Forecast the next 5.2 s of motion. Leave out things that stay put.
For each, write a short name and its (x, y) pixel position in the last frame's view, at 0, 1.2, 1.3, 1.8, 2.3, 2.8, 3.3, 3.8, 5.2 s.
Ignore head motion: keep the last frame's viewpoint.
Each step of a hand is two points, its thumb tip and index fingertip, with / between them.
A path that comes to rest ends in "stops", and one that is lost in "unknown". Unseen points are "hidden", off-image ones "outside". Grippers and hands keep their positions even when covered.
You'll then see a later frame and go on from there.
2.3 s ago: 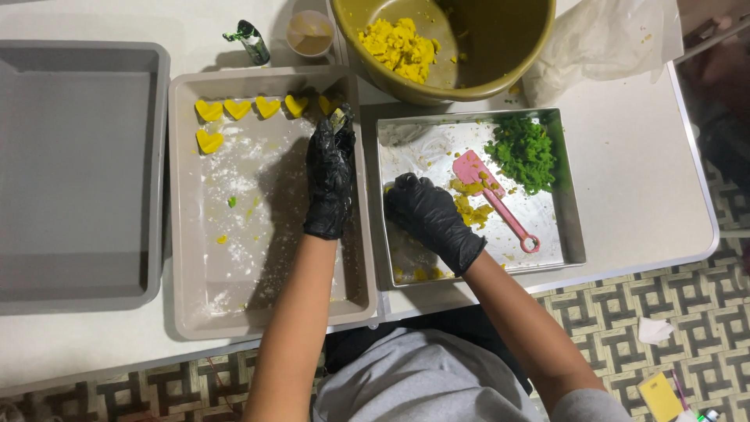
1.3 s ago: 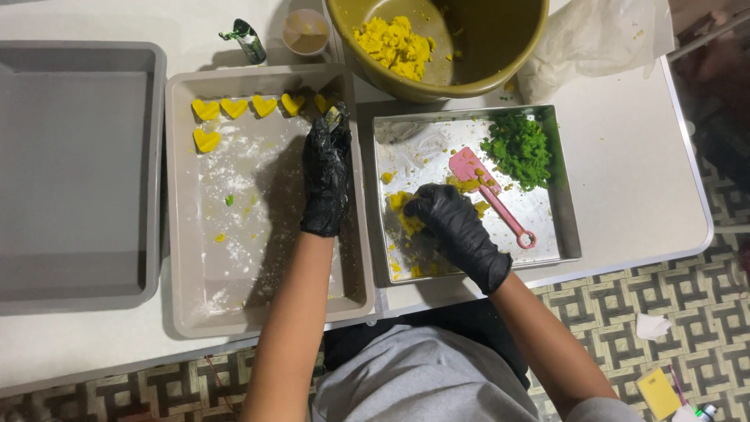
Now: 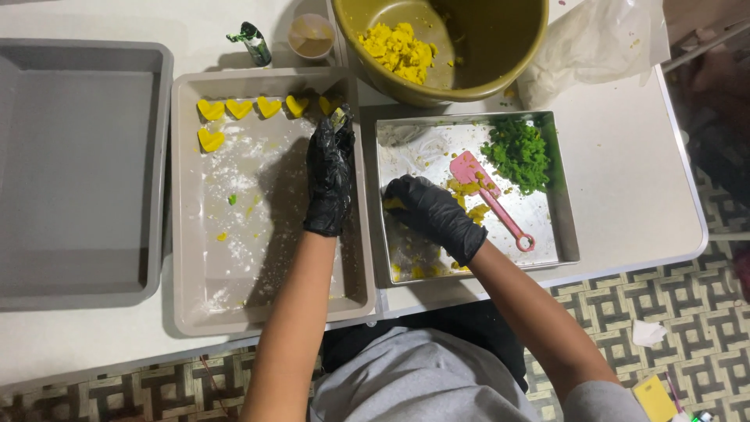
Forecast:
crumbly yellow dough: (401, 205) (427, 216) (428, 219) (428, 212) (419, 215) (421, 212) (432, 219) (427, 212) (412, 216)
right hand: (388, 211)/(386, 182) (402, 234)/(415, 208) (422, 240)/(427, 200) (429, 252)/(454, 186) (406, 236)/(411, 195) (423, 242)/(430, 181) (442, 261)/(458, 209) (454, 228)/(459, 194) (420, 226)/(422, 196)

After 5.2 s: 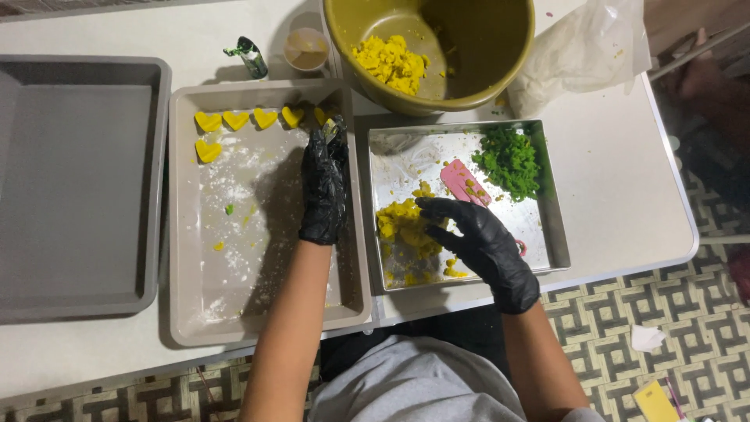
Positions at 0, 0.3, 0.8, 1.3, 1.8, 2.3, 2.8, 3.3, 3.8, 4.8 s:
crumbly yellow dough: (407, 224) (396, 225) (406, 208) (432, 228) (420, 222) (432, 229) (399, 228) (431, 207) (439, 230) (443, 209)
right hand: (414, 234)/(416, 204) (382, 241)/(378, 207) (389, 222)/(393, 188) (431, 268)/(431, 222) (415, 257)/(406, 220) (434, 244)/(441, 187) (387, 244)/(392, 213) (420, 223)/(426, 194) (445, 247)/(448, 230) (434, 211)/(441, 182)

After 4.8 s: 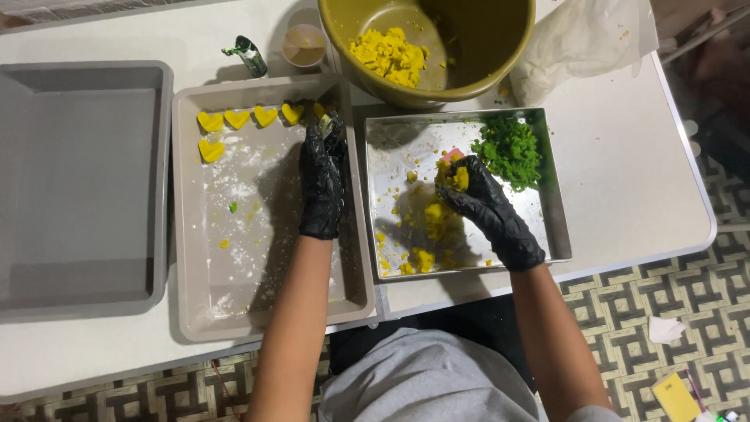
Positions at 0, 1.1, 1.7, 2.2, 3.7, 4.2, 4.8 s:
crumbly yellow dough: (443, 199) (408, 217) (409, 212) (403, 208) (420, 218) (404, 203) (415, 211)
right hand: (434, 202)/(441, 172) (397, 223)/(394, 198) (400, 225)/(403, 182) (401, 223)/(400, 193) (404, 202)/(412, 191) (405, 221)/(401, 167) (395, 194)/(395, 180)

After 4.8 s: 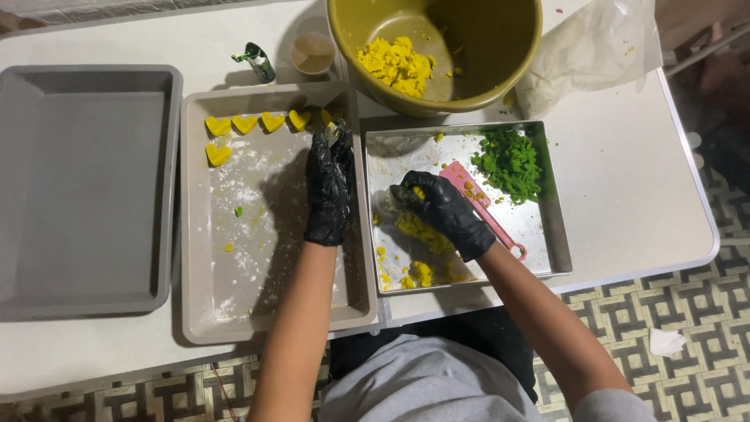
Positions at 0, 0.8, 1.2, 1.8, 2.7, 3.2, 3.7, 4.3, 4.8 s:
crumbly yellow dough: (418, 217) (406, 204) (429, 199) (421, 224) (412, 228) (421, 216) (418, 214) (415, 215) (404, 214)
right hand: (399, 200)/(399, 186) (403, 213)/(407, 196) (419, 202)/(426, 173) (441, 228)/(438, 207) (395, 218)/(402, 205) (445, 261)/(450, 244) (407, 274)/(424, 242) (438, 210)/(432, 187) (395, 222)/(398, 194)

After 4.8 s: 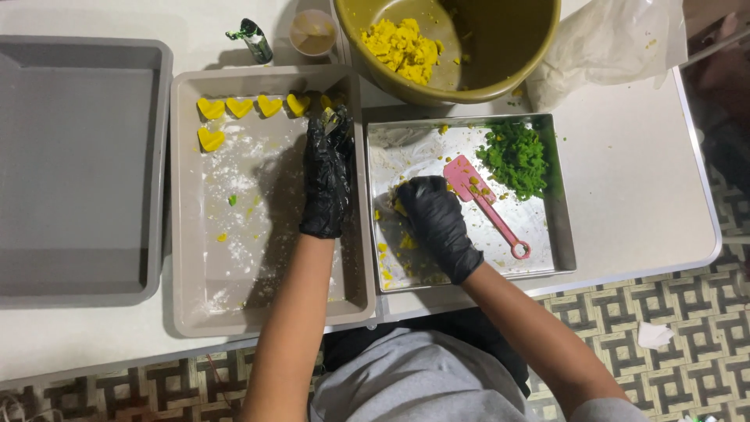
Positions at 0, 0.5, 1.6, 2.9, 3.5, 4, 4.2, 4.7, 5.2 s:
crumbly yellow dough: (408, 209) (426, 208) (427, 217) (423, 217) (434, 219) stops
small yellow dough ball: hidden hidden hidden hidden (484, 185) (487, 208) (498, 207) (490, 194) (495, 210)
left hand: (316, 126)/(328, 109) (324, 123)/(332, 113) (325, 118)/(333, 109) (322, 113)/(333, 109) stops
right hand: (398, 217)/(402, 187) (421, 201)/(424, 167) (452, 216)/(462, 199) (442, 212)/(451, 190) (496, 190)/(479, 175) (505, 186)/(485, 176) (521, 186)/(509, 218) (511, 179)/(488, 165) (522, 179)/(501, 199)

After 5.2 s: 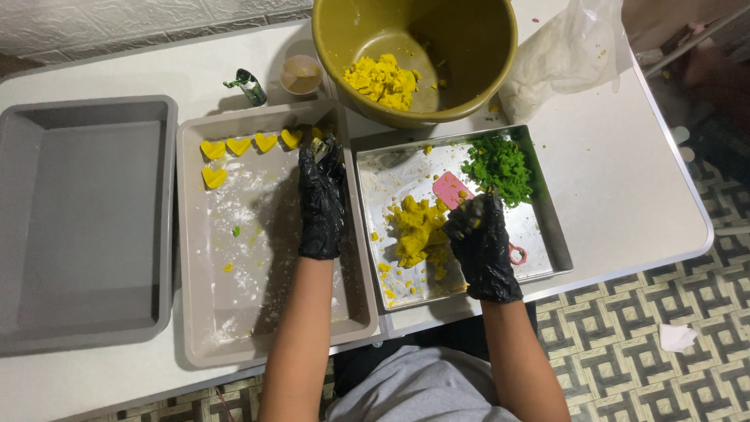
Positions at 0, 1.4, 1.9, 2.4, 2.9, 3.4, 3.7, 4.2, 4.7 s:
small yellow dough ball: (473, 218) (474, 203) (469, 195) (448, 193) (466, 206) (473, 211) (447, 191) (472, 206) (468, 208)
right hand: (494, 188)/(478, 208) (492, 174)/(486, 209) (487, 176)/(458, 170) (474, 178)/(442, 165) (485, 177)/(473, 205) (487, 177)/(471, 196) (477, 176)/(447, 172) (497, 180)/(485, 213) (489, 178)/(464, 184)

